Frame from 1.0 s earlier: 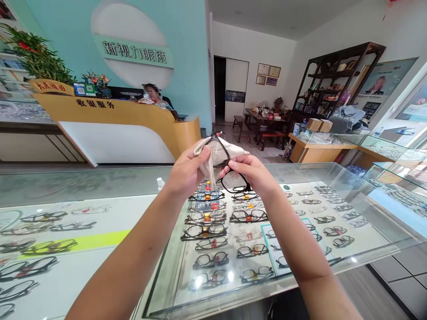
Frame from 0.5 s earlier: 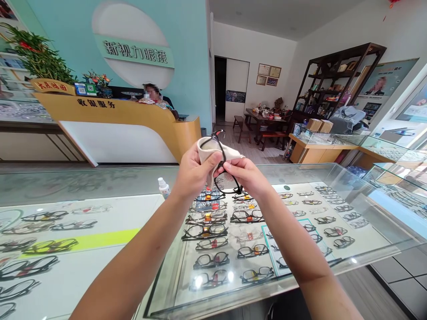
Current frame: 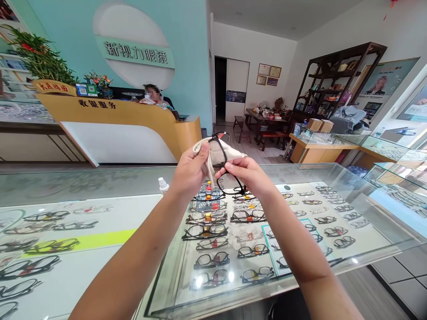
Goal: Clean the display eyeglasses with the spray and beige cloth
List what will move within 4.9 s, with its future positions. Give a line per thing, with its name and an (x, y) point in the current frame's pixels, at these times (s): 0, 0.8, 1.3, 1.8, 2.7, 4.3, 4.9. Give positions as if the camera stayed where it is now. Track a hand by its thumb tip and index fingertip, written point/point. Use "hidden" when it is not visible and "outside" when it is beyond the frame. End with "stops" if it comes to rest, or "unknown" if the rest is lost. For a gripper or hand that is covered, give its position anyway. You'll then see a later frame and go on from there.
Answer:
black-framed eyeglasses: (224, 164) (226, 162) (224, 166) (229, 161) (228, 161) (240, 147) (237, 148)
beige cleaning cloth: (214, 155) (216, 154) (216, 157) (218, 152) (217, 152) (223, 167) (226, 169)
left hand: (210, 142)/(217, 148) (228, 161)/(220, 150) (216, 145)/(215, 153) (222, 157)/(224, 148) (222, 154)/(224, 150) (224, 150)/(226, 165) (237, 157)/(231, 172)
right hand: (224, 165)/(219, 175) (225, 162)/(220, 171) (220, 168)/(217, 177) (230, 158)/(228, 168) (229, 158)/(226, 168) (246, 142)/(238, 147) (240, 145)/(234, 152)

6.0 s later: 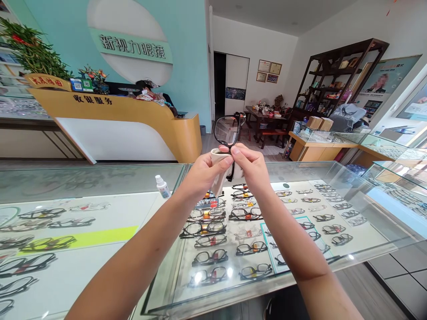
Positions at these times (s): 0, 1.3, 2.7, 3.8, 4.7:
left hand: (237, 159)/(229, 166) (221, 148)/(227, 157) (235, 165)/(231, 151) (240, 170)/(235, 149) (222, 147)/(227, 147)
right hand: (230, 149)/(224, 160) (235, 145)/(225, 149) (233, 145)/(224, 151) (235, 145)/(235, 147) (213, 171)/(219, 152)

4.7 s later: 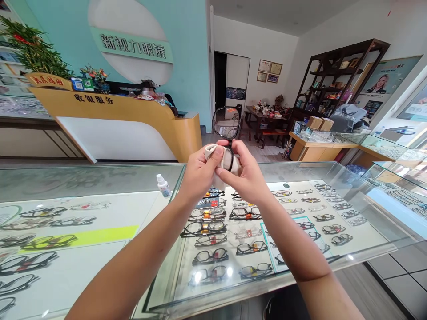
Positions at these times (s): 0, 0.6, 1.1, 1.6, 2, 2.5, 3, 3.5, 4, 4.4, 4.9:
black-framed eyeglasses: (229, 140) (233, 141) (236, 142) (229, 142) (234, 141) (236, 141) (233, 142) (233, 143) (230, 145) (236, 144) (241, 141)
left hand: (223, 147)/(228, 147) (224, 149)/(229, 152) (238, 164)/(236, 144) (220, 145)/(225, 148) (224, 145)/(233, 146) (240, 164)/(237, 146) (226, 147)/(233, 148) (240, 170)/(234, 152) (228, 150)/(229, 151) (237, 168)/(238, 159) (224, 143)/(232, 156)
right hand: (215, 170)/(220, 152) (231, 149)/(223, 149) (237, 145)/(231, 143) (228, 150)/(223, 153) (237, 145)/(231, 146) (238, 144)/(234, 145) (235, 145)/(229, 147) (235, 146)/(229, 149) (230, 149)/(227, 153) (238, 145)/(233, 147) (243, 141)/(238, 142)

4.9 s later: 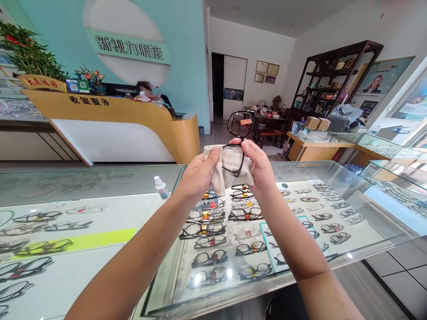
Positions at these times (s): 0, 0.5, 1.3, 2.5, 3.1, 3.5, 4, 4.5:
black-framed eyeglasses: (238, 142) (243, 137) (263, 132) (245, 151) (234, 148) (221, 138) stops
beige cleaning cloth: (225, 167) (227, 159) (252, 221) (261, 258) stops
left hand: (222, 144)/(230, 157) (225, 151)/(237, 155) (263, 208)/(257, 219) (231, 172)/(222, 155) (230, 170)/(205, 122) (220, 163)/(184, 112) (220, 162)/(182, 111) (220, 170)/(183, 110)
right hand: (241, 142)/(236, 143) (237, 148)/(238, 149) (264, 132)/(262, 137) (250, 148)/(246, 161) (263, 141)/(255, 143) (247, 185)/(249, 181) (245, 188)/(246, 182) (240, 183)/(241, 177)

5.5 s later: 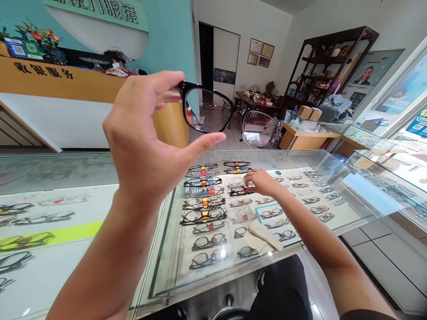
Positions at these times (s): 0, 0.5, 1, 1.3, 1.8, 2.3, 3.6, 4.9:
black-framed eyeglasses: (234, 116) (229, 107) (230, 108) (228, 114) (230, 116) (234, 116) (231, 115) (226, 122)
left hand: (228, 149)/(183, 74) (226, 138)/(167, 65) (226, 139)/(162, 67) (225, 136)/(183, 89) (224, 131)/(191, 93) (219, 130)/(199, 103) (223, 135)/(195, 93) (221, 137)/(195, 102)
right hand: (247, 191)/(247, 189) (248, 149)/(251, 134) (254, 138)/(284, 95) (247, 137)/(267, 106) (245, 134)/(262, 113) (250, 132)/(264, 106) (245, 133)/(259, 105) (237, 137)/(244, 117)

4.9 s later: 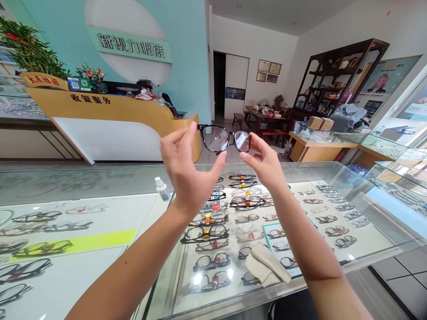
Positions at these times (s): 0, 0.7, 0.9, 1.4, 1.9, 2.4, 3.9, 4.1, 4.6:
black-framed eyeglasses: (228, 140) (231, 137) (230, 137) (225, 139) (230, 143) (229, 144) (238, 156) stops
left hand: (222, 154)/(197, 124) (220, 151)/(203, 126) (221, 152)/(202, 128) (221, 152)/(195, 129) (226, 157)/(196, 132) (226, 159)/(198, 128) (236, 172)/(218, 129) (238, 174)/(215, 126) (233, 165)/(211, 125)
right hand: (239, 154)/(247, 133) (243, 151)/(260, 124) (243, 151)/(259, 124) (243, 151)/(255, 127) (266, 137)/(260, 134) (266, 140)/(259, 135) (244, 159)/(242, 162) (243, 160)/(240, 162) (243, 156)/(239, 158)

